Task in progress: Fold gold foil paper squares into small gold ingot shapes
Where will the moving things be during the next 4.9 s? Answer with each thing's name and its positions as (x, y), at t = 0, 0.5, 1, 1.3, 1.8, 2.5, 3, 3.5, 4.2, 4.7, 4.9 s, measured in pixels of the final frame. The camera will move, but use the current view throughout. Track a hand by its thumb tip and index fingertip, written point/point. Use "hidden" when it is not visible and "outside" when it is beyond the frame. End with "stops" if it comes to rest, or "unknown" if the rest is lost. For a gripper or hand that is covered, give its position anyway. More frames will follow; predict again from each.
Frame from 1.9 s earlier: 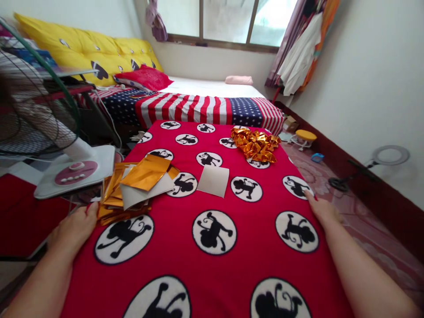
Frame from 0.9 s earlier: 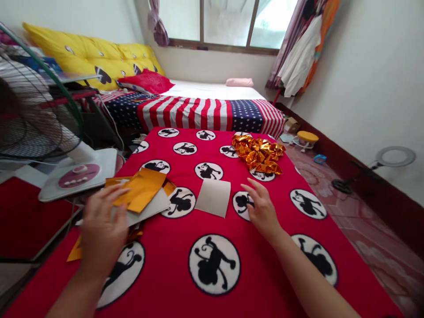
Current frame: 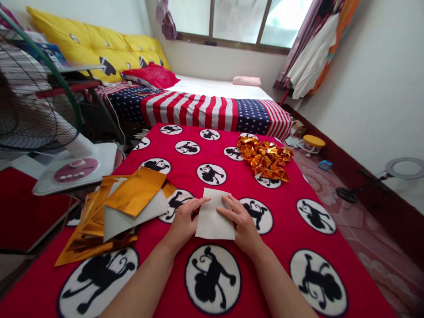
gold foil paper square with white back: (215, 215) (217, 218) (216, 218) (216, 218) (212, 226) (209, 235) (209, 210) stops
left hand: (203, 214)/(210, 200) (205, 212)/(214, 207) (204, 212)/(213, 207) (206, 212)/(214, 207) (202, 228)/(208, 227) (197, 235)/(190, 239) (204, 208)/(202, 208) (202, 202)/(201, 208) stops
right hand: (224, 221)/(217, 210) (219, 229)/(215, 214) (218, 230)/(215, 213) (218, 229)/(214, 214) (225, 239)/(215, 235) (219, 235)/(227, 227) (216, 211)/(222, 217) (223, 204)/(221, 209) (223, 204)/(222, 207) stops

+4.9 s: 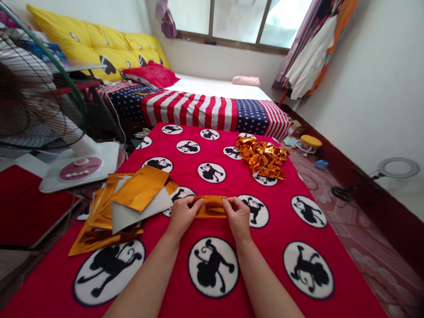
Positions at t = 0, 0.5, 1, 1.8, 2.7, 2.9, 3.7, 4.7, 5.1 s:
left hand: (202, 200)/(201, 205) (203, 200)/(201, 204) (203, 200)/(200, 204) (201, 202)/(198, 204) (206, 211)/(209, 206) (203, 206)/(205, 200) (214, 216)/(218, 204) (200, 223)/(208, 206) (204, 221)/(208, 205)
right hand: (224, 200)/(224, 205) (225, 199)/(224, 205) (224, 199)/(223, 206) (223, 201)/(221, 207) (218, 200)/(223, 193) (179, 219)/(198, 192) (204, 230)/(214, 204) (182, 227)/(194, 200) (203, 227)/(220, 204)

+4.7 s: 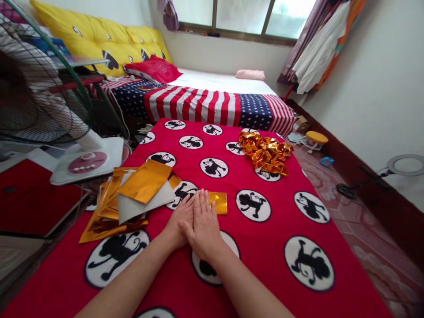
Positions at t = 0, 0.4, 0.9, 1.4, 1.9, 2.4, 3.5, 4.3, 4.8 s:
gold foil paper square with white back: (216, 203) (213, 203) (212, 202) (210, 197) stops
left hand: (203, 216)/(211, 200) (207, 214)/(211, 199) (206, 202)/(201, 192) (204, 193)/(200, 198) (201, 191)/(199, 199) (202, 191)/(197, 200) (203, 190)/(199, 192) (205, 199)/(207, 195) (206, 203)/(207, 194)
right hand: (185, 219)/(197, 193) (206, 219)/(222, 198) (213, 214)/(224, 196) (225, 191)/(223, 192) (226, 191)/(225, 196) (226, 192)/(223, 195) (224, 191)/(223, 196) (197, 197)/(210, 179) (201, 213)/(215, 191)

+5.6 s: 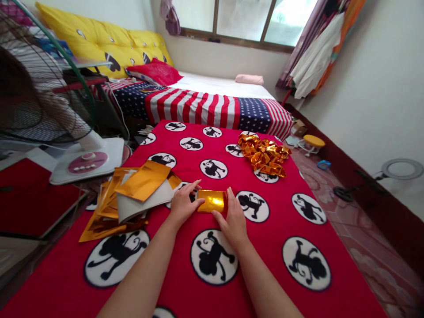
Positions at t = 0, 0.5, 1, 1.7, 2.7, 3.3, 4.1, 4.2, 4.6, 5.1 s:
left hand: (203, 199)/(202, 181) (204, 211)/(209, 194) (197, 202)/(205, 203) (203, 202)/(205, 208) (203, 210)/(203, 212) (202, 205)/(197, 208) (201, 199)/(198, 204) stops
right hand: (216, 210)/(228, 189) (226, 211)/(225, 211) (229, 214)/(221, 209) (225, 205)/(221, 207) (221, 211)/(219, 213) (223, 206)/(226, 211) (226, 203)/(227, 210) stops

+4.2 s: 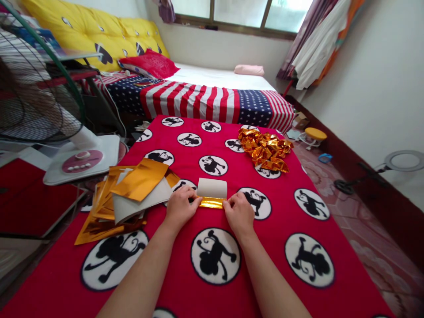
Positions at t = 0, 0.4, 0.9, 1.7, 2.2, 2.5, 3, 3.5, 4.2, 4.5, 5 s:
left hand: (200, 197)/(197, 202) (200, 197)/(196, 202) (200, 197)/(196, 202) (202, 197)/(204, 199) (207, 203)/(203, 200) (203, 203)/(203, 199) (210, 204)/(203, 199) (208, 205)/(203, 199) (200, 203)/(203, 199) (210, 206)/(203, 199) (198, 203)/(203, 199)
right hand: (227, 201)/(228, 207) (227, 199)/(227, 207) (227, 199)/(227, 206) (226, 201)/(224, 201) (215, 202)/(224, 200) (220, 204)/(224, 200) (218, 204)/(224, 200) (216, 205)/(224, 200) (229, 206)/(224, 201) (217, 205)/(224, 200) (229, 206)/(223, 201)

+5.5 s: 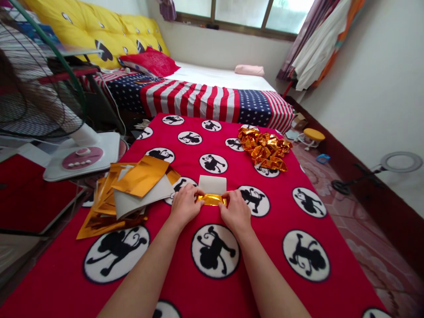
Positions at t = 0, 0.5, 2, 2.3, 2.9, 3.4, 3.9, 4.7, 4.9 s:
gold foil paper square with white back: (212, 191) (213, 191) (214, 194) (208, 195) (209, 203) (208, 203) (209, 202) (210, 197) (210, 198)
left hand: (202, 200)/(203, 196) (202, 197)/(203, 196) (202, 195)/(200, 183) (197, 188)/(195, 189) (203, 194)/(204, 188) (205, 198)/(205, 187) (204, 196)/(205, 189) (205, 194)/(206, 194) (206, 195)/(206, 195)
right hand: (222, 202)/(224, 198) (228, 197)/(226, 195) (226, 196)/(228, 190) (227, 186)/(223, 195) (219, 193)/(221, 189) (218, 198)/(218, 190) (219, 196)/(219, 194) stops

